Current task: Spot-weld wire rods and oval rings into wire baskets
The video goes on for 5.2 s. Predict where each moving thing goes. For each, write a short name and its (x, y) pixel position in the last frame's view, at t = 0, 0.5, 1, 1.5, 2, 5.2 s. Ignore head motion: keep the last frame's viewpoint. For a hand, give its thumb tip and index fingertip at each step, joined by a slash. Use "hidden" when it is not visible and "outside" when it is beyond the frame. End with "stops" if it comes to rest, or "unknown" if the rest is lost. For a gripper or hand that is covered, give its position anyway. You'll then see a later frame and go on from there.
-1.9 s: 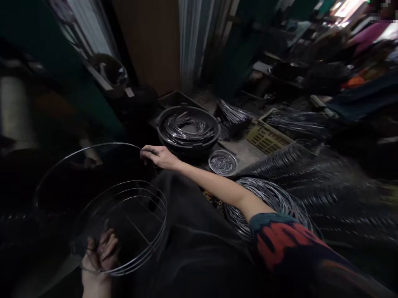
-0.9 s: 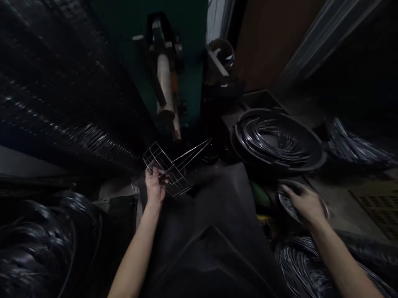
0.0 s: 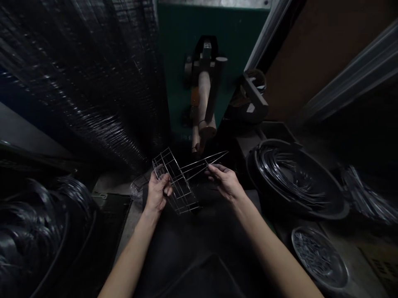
left hand: (170, 174)/(162, 167) (167, 171)/(161, 165) (164, 169)/(159, 163) (163, 167)/(157, 160) (174, 193)/(170, 190) (171, 191)/(163, 179)
right hand: (206, 165)/(210, 167) (203, 161)/(209, 162) (201, 158)/(206, 158) (208, 164)/(213, 164) (195, 174)/(194, 174) (281, 212)/(276, 208)

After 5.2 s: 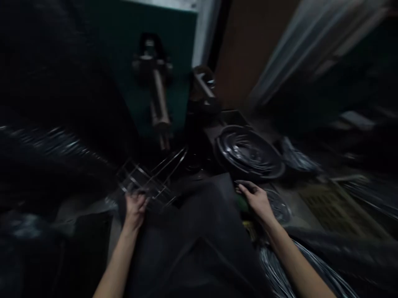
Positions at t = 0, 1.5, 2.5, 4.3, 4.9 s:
round wire basket with arched handles: (149, 183) (141, 187) (142, 187) hidden hidden
small oval wire ring: (238, 184) (165, 154) (168, 148) hidden hidden
left hand: (141, 196)/(132, 186) (129, 191)/(127, 184) (127, 187)/(128, 187) unknown
right hand: (236, 184)/(234, 183) (166, 156)/(169, 156) (184, 162)/(183, 160) (207, 194)/(211, 185) (223, 168)/(225, 164)

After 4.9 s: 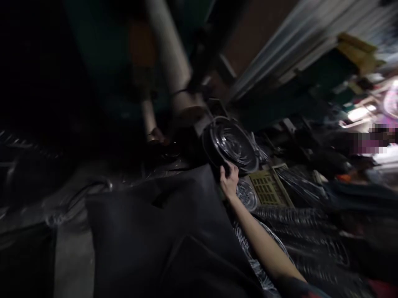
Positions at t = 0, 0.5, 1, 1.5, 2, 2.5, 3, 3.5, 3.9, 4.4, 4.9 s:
round wire basket: hidden (173, 216) (188, 219) (190, 226) (190, 226) (190, 226) (190, 226) (190, 226) (190, 226) (193, 216) (186, 185)
pair of curved wire rods: hidden hidden (236, 147) (254, 127) (261, 166) (236, 176) (208, 183) (200, 179) (196, 183) (186, 157) (179, 135)
right hand: (224, 165)/(224, 159) (232, 151)/(231, 148) (240, 147)/(234, 147) (254, 118)/(250, 121) (317, 91)/(288, 117) (240, 116)/(221, 125) (205, 202)/(197, 200) (193, 207)/(190, 203) (193, 204)/(188, 202) (177, 169)/(177, 167) (166, 133)/(173, 134)

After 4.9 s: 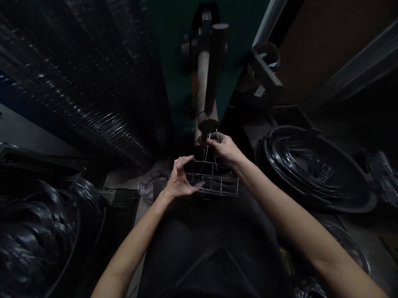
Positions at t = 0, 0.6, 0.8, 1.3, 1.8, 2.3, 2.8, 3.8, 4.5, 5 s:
round wire basket: (211, 178) (208, 166) (208, 164) (208, 165) (202, 165) (198, 163) (196, 162) (221, 253) (211, 204) (214, 202)
pair of curved wire rods: (212, 139) hidden hidden hidden hidden hidden hidden (220, 181) (233, 168) (239, 172)
left hand: (203, 182)/(190, 158) (200, 171)/(186, 144) (201, 169)/(186, 140) (202, 169)/(186, 137) (194, 168)/(175, 137) (191, 167)/(171, 136) (190, 166)/(173, 133) (188, 188)/(187, 168) (237, 179)/(238, 182) (204, 224)/(204, 216)
right hand: (201, 137)/(209, 139) (197, 130)/(209, 130) (198, 129)/(210, 129) (206, 123)/(209, 128) (202, 126)/(208, 131) (197, 127)/(203, 130) (198, 124)/(202, 129) (255, 225)/(246, 219) (216, 155)/(215, 148) (232, 223)/(224, 211)

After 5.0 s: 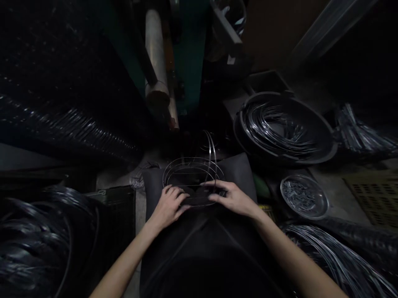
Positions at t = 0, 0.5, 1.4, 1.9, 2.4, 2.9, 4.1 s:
round wire basket: (193, 181) (195, 190) (186, 157) (181, 147) (181, 146) (175, 147) (188, 160)
pair of curved wire rods: (211, 149) (202, 147) (182, 119) hidden hidden hidden (201, 131)
left hand: (188, 203)/(188, 196) (185, 207)/(186, 185) (180, 164)/(156, 144) (176, 154)/(150, 128) (175, 150)/(149, 123) (168, 152)/(138, 128) (171, 178)/(172, 159)
right hand: (208, 196)/(202, 188) (193, 166)/(194, 166) (168, 118)/(177, 118) (163, 111)/(176, 110) (175, 101)/(180, 104) (168, 104)/(174, 106) (184, 155)/(185, 157)

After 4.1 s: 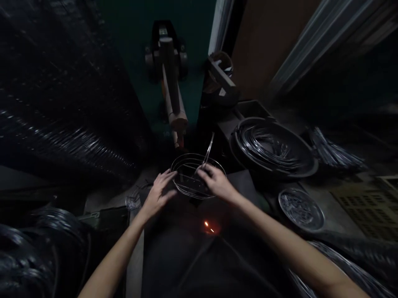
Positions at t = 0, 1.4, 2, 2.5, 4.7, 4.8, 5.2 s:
round wire basket: (197, 175) (215, 253) (212, 247) (213, 247) hidden (176, 181) (176, 182)
pair of curved wire rods: (209, 149) (190, 164) (182, 148) (182, 146) hidden (200, 147) (202, 158)
small oval wire ring: hidden hidden hidden hidden (315, 208) (305, 207) (312, 211)
left hand: (181, 193)/(181, 175) (178, 172)/(181, 165) (173, 155)/(174, 152) (173, 153)/(174, 152) unknown
right hand: (194, 170)/(194, 173) (211, 168)/(197, 159) (202, 151)/(190, 145) (198, 149)/(191, 146) (313, 207)/(311, 203) (311, 209)/(311, 206) (312, 209)/(306, 206)

